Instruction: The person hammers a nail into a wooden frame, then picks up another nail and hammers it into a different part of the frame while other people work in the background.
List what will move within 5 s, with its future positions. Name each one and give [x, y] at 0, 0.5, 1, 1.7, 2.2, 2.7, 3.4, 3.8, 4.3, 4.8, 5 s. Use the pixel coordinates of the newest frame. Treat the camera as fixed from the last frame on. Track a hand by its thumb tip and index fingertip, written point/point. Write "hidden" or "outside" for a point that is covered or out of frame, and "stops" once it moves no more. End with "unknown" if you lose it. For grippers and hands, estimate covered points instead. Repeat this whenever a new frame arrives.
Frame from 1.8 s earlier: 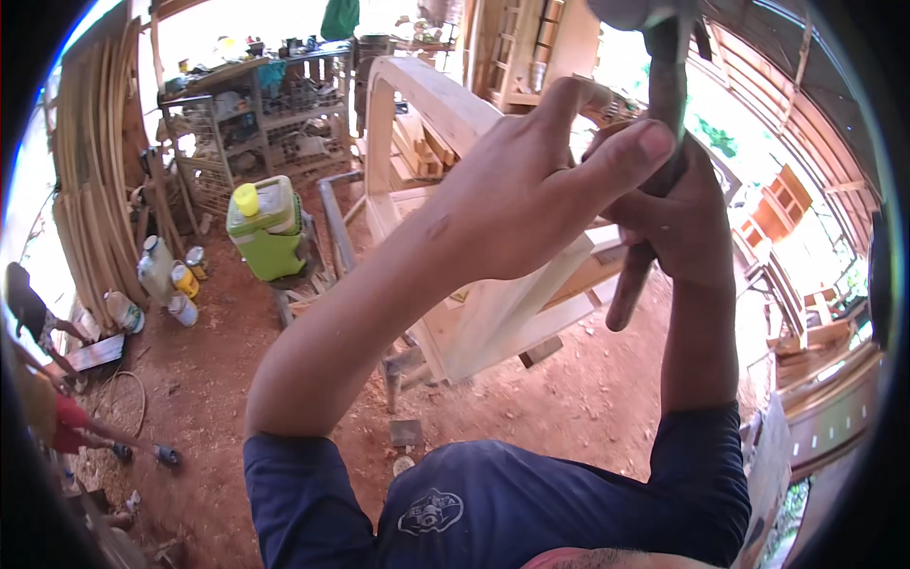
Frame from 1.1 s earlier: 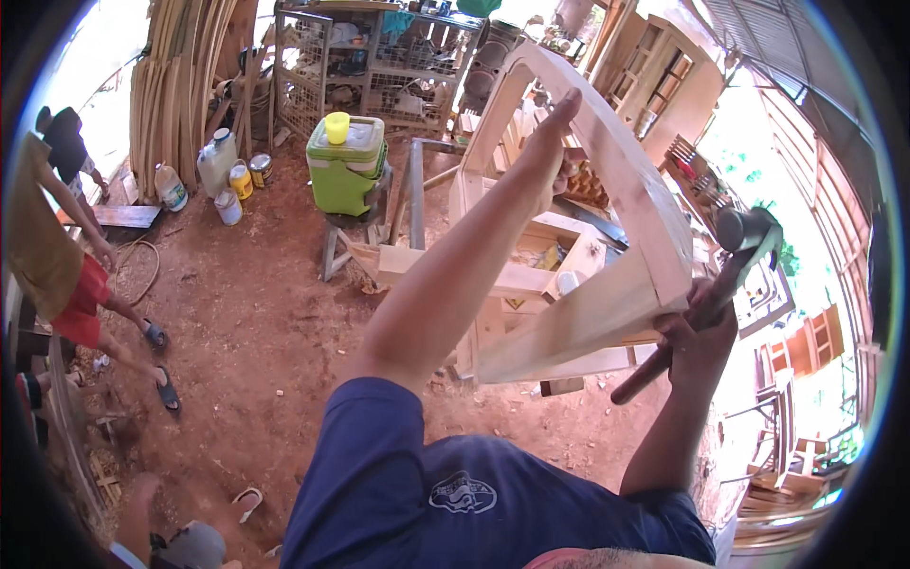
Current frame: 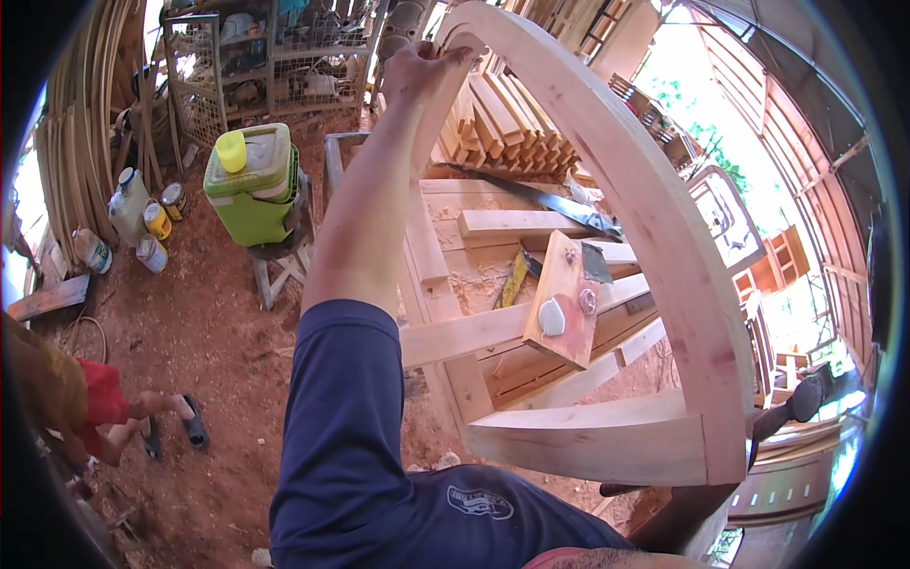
claw hammer: [761, 425] [763, 420] [748, 418] [744, 404] [774, 391] [799, 321] [782, 322] [751, 395] [655, 456] [661, 435] [674, 438]
left hand: [469, 58]/[436, 57] [465, 57]/[428, 57] [448, 57]/[414, 50] [699, 237]/[710, 259] [716, 265]/[704, 263] [703, 244]/[693, 242] [723, 271]/[713, 242] [626, 236]/[608, 219] [664, 495]/[622, 448] [618, 474]/[611, 457] [623, 466]/[621, 453]
right hand: [708, 430]/[725, 428] [706, 416]/[724, 413] [710, 431]/[715, 415] [690, 420]/[710, 407] [728, 397]/[753, 389] [801, 343]/[818, 327] [781, 353]/[804, 312] [717, 415]/[725, 404] [627, 498]/[628, 475] [640, 462]/[646, 450] [656, 462]/[665, 450]

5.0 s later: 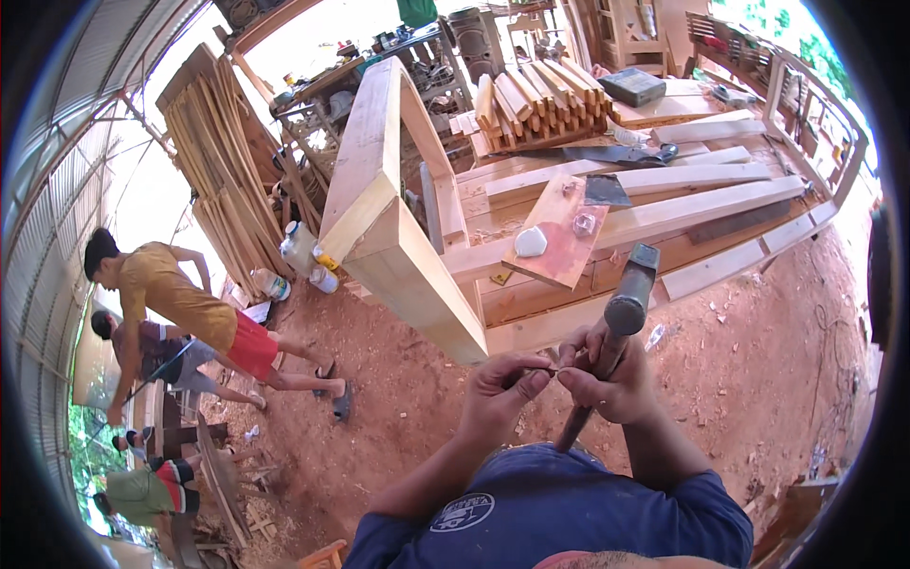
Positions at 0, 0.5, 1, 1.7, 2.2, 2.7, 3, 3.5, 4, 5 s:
claw hammer: [609, 349] [611, 302] [635, 228] [431, 45] outside outside outside outside outside [453, 104]
metal nail: [552, 370] [459, 272] [337, 147] [340, 154] [339, 158] [348, 176] stops
left hand: [541, 374]/[546, 360] [268, 253]/[288, 239] [374, 155]/[380, 167] [380, 162]/[383, 170] [378, 160]/[383, 160] [343, 147]/[403, 128] [343, 153]/[391, 140] [346, 151]/[402, 134] [350, 154]/[394, 138] [345, 152]/[393, 133]
right hand: [566, 372]/[594, 365] [571, 327]/[603, 313] [589, 266]/[616, 251] [500, 70]/[460, 14] outside outside [502, 3]/outside outside outside [515, 98]/[503, 68]

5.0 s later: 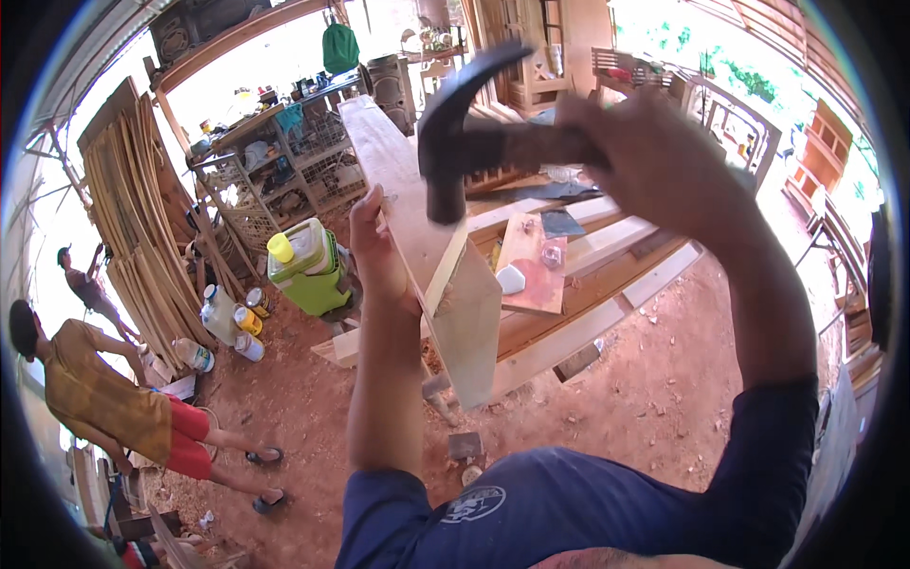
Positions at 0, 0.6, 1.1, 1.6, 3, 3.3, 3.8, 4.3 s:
claw hammer: [533, 147] [643, 33] [634, 209] [643, 281] [642, 265] stops
left hand: [361, 191]/[420, 172] [360, 196]/[403, 180] [352, 196]/[403, 183] [354, 446]/[365, 443] [545, 434]/[511, 415] [548, 441]/[514, 416] [571, 412]/[565, 402] [644, 292]/[644, 289]
right hand: [587, 148]/[583, 122] [607, 43]/[617, 45] [634, 238]/[645, 217] [629, 276]/[636, 280] [552, 302]/[554, 299] [589, 300]/[590, 296] [601, 362]/[580, 361] [687, 253]/[680, 250]

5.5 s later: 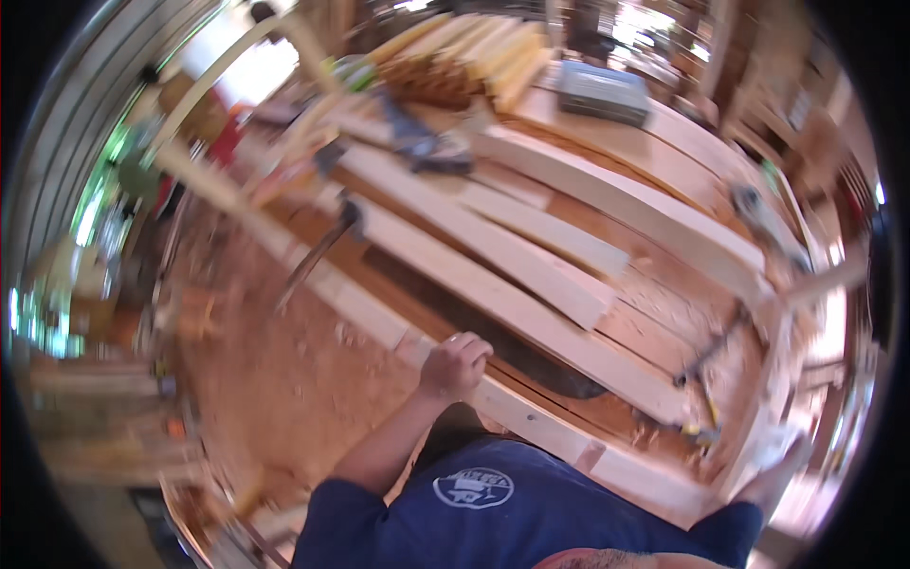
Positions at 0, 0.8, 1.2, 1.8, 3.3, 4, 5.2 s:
claw hammer: [320, 250] [320, 250] [320, 250] [320, 250] [405, 250] [243, 284] [299, 288]
left hand: [482, 353]/[485, 354] [479, 338]/[483, 338] [482, 339]/[486, 339] [491, 363]/[490, 355] [199, 308]/[196, 305] [195, 301]/[197, 300] [233, 203]/[238, 200]
right hand: [804, 407]/[807, 402] [773, 374]/[776, 369] [773, 372]/[777, 368] [764, 371]/[769, 362] [400, 216]/[410, 214] [246, 293]/[245, 277] [293, 293]/[302, 297]

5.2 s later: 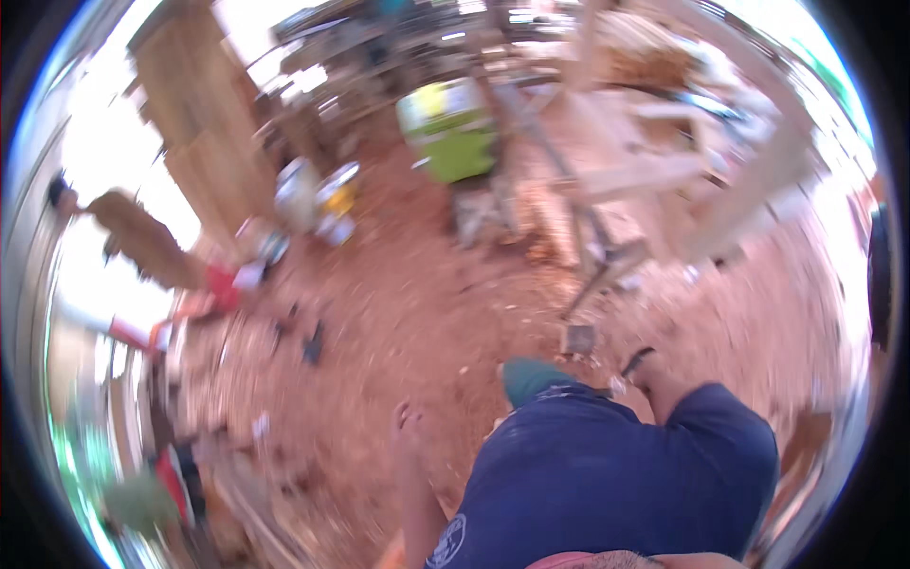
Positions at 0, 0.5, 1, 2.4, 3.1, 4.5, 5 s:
claw hammer: [636, 370] [547, 329] [517, 377] [393, 233] [378, 199] hidden [422, 76]
left hand: [414, 418]/[412, 409] [416, 286]/[422, 282] [410, 227]/[417, 230] [346, 135]/[348, 139] [450, 76]/[451, 80] [637, 36]/[650, 56] [633, 21]/[659, 52]
right hand: [626, 388]/[631, 381] [543, 345]/[543, 343] [505, 386]/[512, 389] [387, 235]/[389, 241] [373, 186]/[380, 195] [368, 108]/[355, 112] [432, 67]/[422, 72]

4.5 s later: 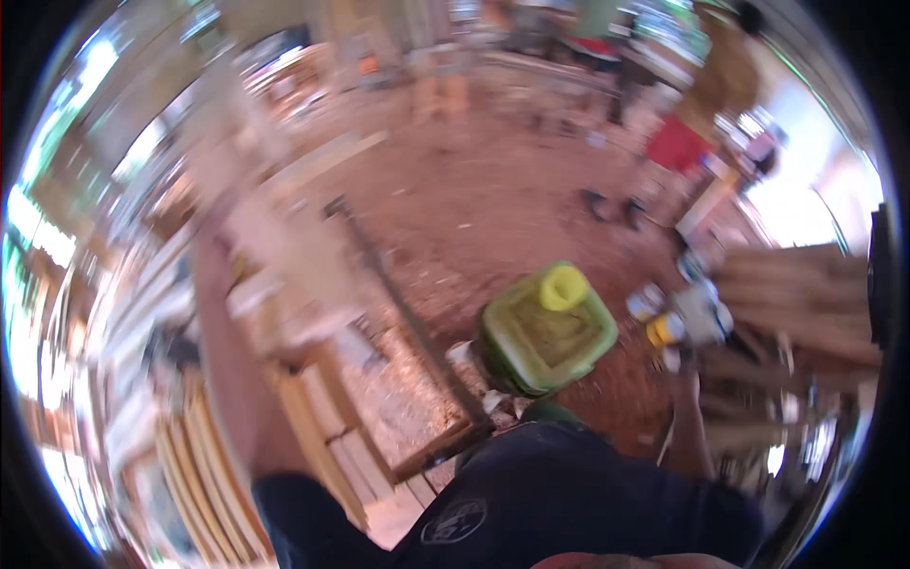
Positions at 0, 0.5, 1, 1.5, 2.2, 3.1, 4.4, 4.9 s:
claw hammer: hidden [568, 284] [540, 327] [537, 325] [514, 335] [494, 360] stops
left hand: [217, 212]/[227, 199] [209, 202]/[216, 193] [265, 216]/[243, 191] [268, 208]/[246, 183] [269, 204]/[250, 184] [243, 212]/[232, 196] stops
right hand: [668, 374]/[679, 358] [561, 305]/[574, 299] [523, 335]/[534, 322] [525, 337]/[534, 324] [497, 347]/[514, 330] [493, 383]/[505, 368] [493, 380]/[504, 366] [494, 375]/[507, 362]

